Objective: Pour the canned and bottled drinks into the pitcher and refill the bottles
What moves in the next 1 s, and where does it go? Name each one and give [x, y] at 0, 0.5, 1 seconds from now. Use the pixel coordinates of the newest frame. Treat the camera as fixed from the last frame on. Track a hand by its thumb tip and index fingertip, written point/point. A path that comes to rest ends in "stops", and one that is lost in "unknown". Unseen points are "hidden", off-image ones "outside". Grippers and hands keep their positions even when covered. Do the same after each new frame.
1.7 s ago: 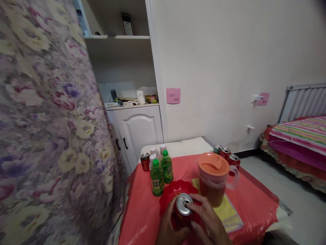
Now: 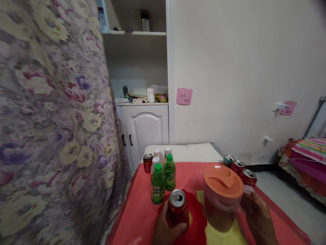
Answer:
red drink can: [178, 208] [179, 210] [182, 217]
clear pitcher with orange lid: [230, 202] [237, 207] [239, 230]
left hand: [186, 225]/[175, 197] [186, 227]/[176, 196] outside/[182, 203]

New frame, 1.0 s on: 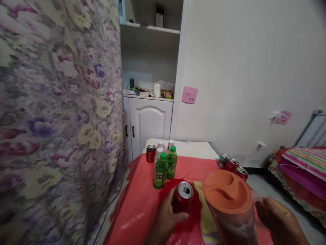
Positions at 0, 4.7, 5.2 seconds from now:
left hand: [188, 218]/[183, 186] [179, 218]/[178, 188] [180, 218]/[178, 188]

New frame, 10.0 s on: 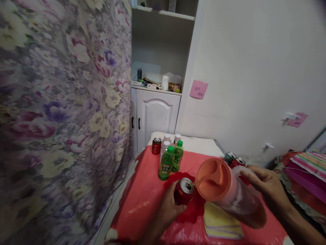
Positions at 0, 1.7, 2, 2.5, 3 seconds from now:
clear pitcher with orange lid: [229, 193] hidden [224, 198] [225, 184] [222, 180]
left hand: [187, 208]/[185, 180] [190, 208]/[186, 179] [190, 202]/[184, 176] [187, 199]/[180, 177] [190, 200]/[180, 177]

